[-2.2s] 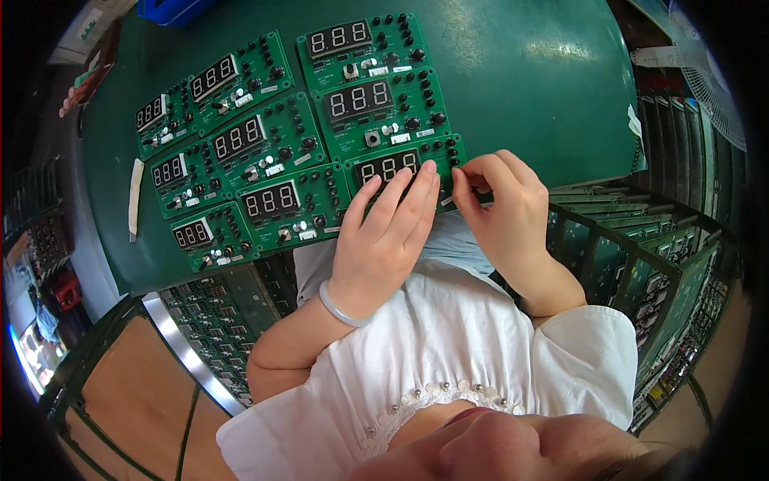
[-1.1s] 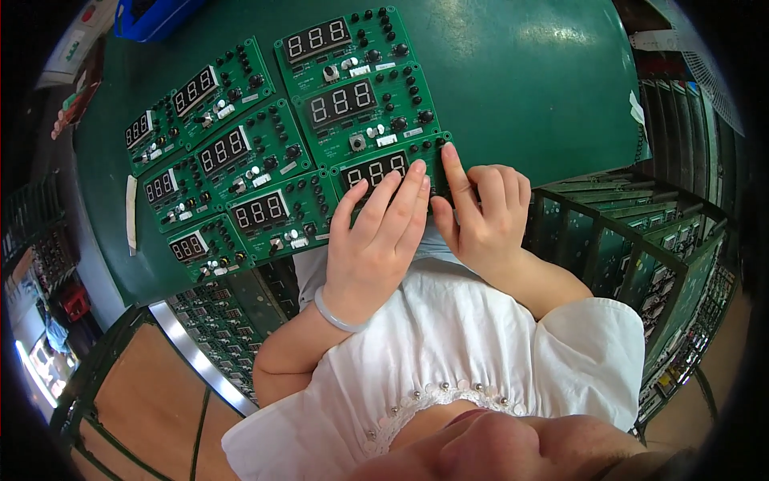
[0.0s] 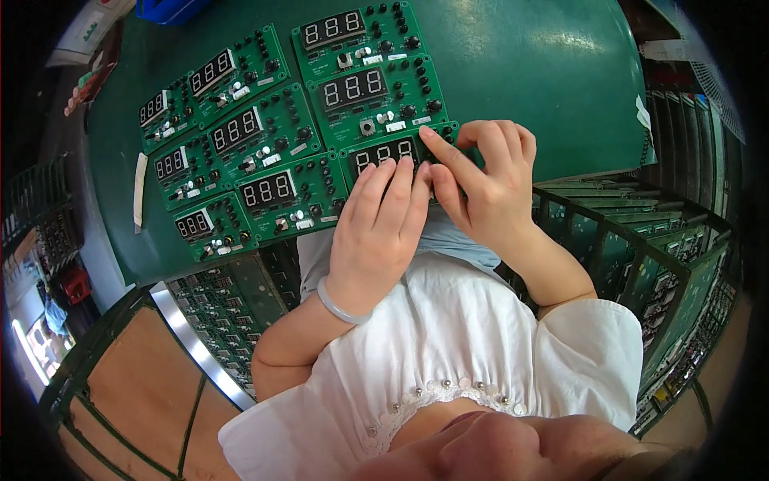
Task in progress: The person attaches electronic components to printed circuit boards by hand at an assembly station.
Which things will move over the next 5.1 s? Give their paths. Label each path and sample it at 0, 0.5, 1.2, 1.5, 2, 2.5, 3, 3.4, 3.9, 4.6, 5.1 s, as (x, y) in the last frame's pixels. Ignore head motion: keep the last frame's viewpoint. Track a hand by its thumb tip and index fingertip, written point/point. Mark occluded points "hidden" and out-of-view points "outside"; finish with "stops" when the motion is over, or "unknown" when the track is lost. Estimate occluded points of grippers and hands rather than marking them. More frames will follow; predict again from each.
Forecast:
left hand: (406, 210)/(419, 179) (406, 213)/(415, 186) (404, 210)/(414, 184) (403, 212)/(413, 186) (357, 251)/(368, 244) (300, 255)/(302, 250) (249, 259)/(238, 252) (218, 251)/(169, 239) (213, 221)/(174, 204) (181, 207)/(168, 198) (167, 208)/(146, 197)
right hand: (433, 173)/(430, 138) (446, 195)/(439, 158) (441, 202)/(435, 171) (433, 211)/(434, 164) (411, 207)/(427, 128) (368, 152)/(402, 56) (378, 66)/(392, 0) (446, 134)/(456, 84) (445, 150)/(465, 99) (401, 132)/(419, 82) (595, 170)/(620, 168)

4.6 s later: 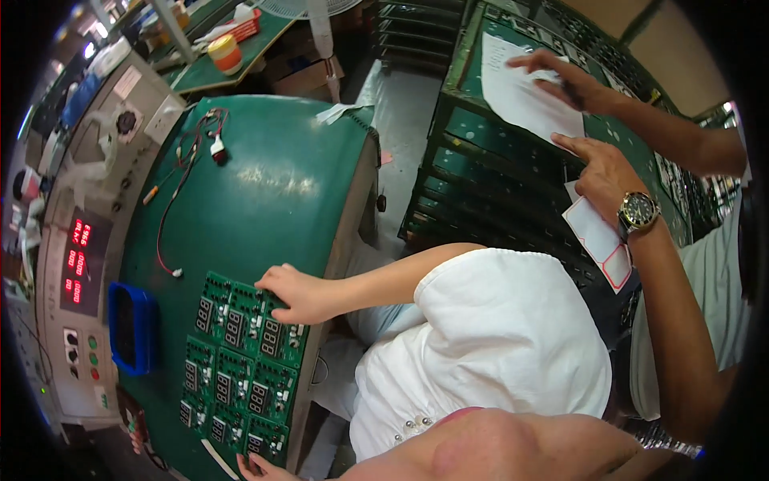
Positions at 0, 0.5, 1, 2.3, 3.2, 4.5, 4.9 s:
white handwritten paper sheet: (530, 91) (530, 91) (546, 91) (281, 305) (236, 252) (280, 225) (279, 231)
black pen: (571, 91) (571, 91) (501, 96) hidden (334, 242) (371, 242) (352, 229)
left hand: (254, 456)/(244, 459) (240, 456)/(223, 458) (231, 429)/(207, 426) (346, 317)/(333, 300) (324, 295)/(314, 281) (348, 255)/(331, 237) (332, 274)/(322, 256)
right hand: (278, 316)/(258, 288) (314, 214)/(311, 196) (491, 136)/(507, 114) (397, 152)/(376, 161) (357, 236)/(347, 225) (380, 230)/(382, 224) (354, 220)/(357, 221)

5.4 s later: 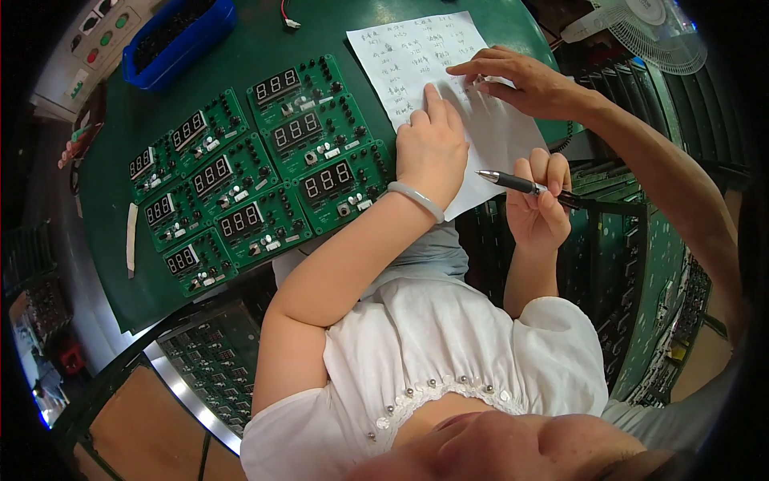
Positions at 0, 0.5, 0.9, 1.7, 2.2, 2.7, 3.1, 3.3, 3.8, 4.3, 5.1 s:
black pen: (533, 189) (538, 164) (500, 87) (484, 78) (478, 79) (485, 80) (484, 79) (488, 81) (476, 78) (485, 79) (488, 79)
left hand: (456, 145)/(441, 107) (460, 135)/(448, 107) (466, 134)/(456, 105) (464, 145)/(453, 108) (464, 145)/(451, 111) (462, 144)/(453, 113) (462, 144)/(451, 114) (465, 144)/(454, 114) (462, 144)/(450, 111) (463, 143)/(452, 116) (466, 144)/(455, 116)
right hand: (546, 199)/(555, 192) (534, 167)/(516, 143) (438, 80)/(453, 84) (435, 70)/(457, 80) (434, 70)/(456, 80) (436, 72)/(459, 82) (435, 72)/(457, 81) (441, 73)/(463, 83) (435, 72)/(458, 82) (440, 69)/(462, 80) (443, 69)/(466, 81)

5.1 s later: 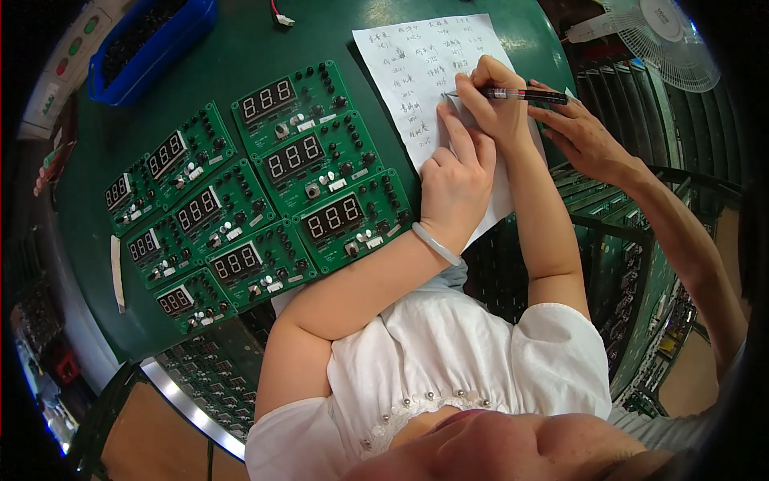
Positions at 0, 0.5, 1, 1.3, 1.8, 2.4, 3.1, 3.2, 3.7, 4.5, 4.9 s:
black pen: (506, 94) (520, 110) (517, 187) (522, 198) (519, 119) (510, 125) (521, 137) (518, 127) (507, 108) stops
left hand: (475, 160)/(467, 131) (472, 171)/(464, 151) (440, 291)/(443, 284) (400, 281)/(399, 280) (378, 262)/(378, 258) stops
right hand: (457, 79)/(481, 93) (462, 93)/(473, 85) (505, 184)/(522, 190) (502, 179)/(519, 183) (469, 110)/(482, 108) (463, 115)/(480, 113) (477, 118)/(495, 124) (470, 111)/(490, 117) (455, 97)/(478, 106) (458, 88)/(480, 104) (461, 87)/(485, 103)

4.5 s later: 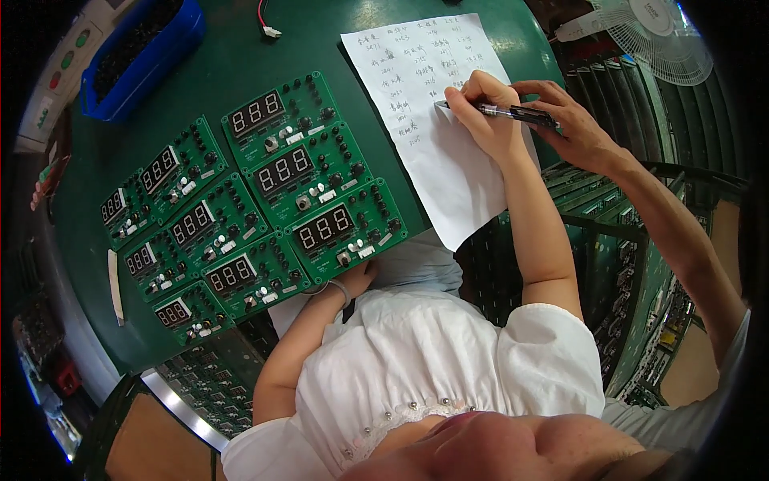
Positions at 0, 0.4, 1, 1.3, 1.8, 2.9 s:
black pen: (496, 111) (497, 110) (499, 109) (522, 123) (500, 178) (556, 85)
right hand: (447, 94)/(470, 109) (450, 93)/(475, 108) (453, 90)/(479, 107) (477, 100)/(492, 112) (488, 177)/(503, 163) (404, 279)/(419, 282)

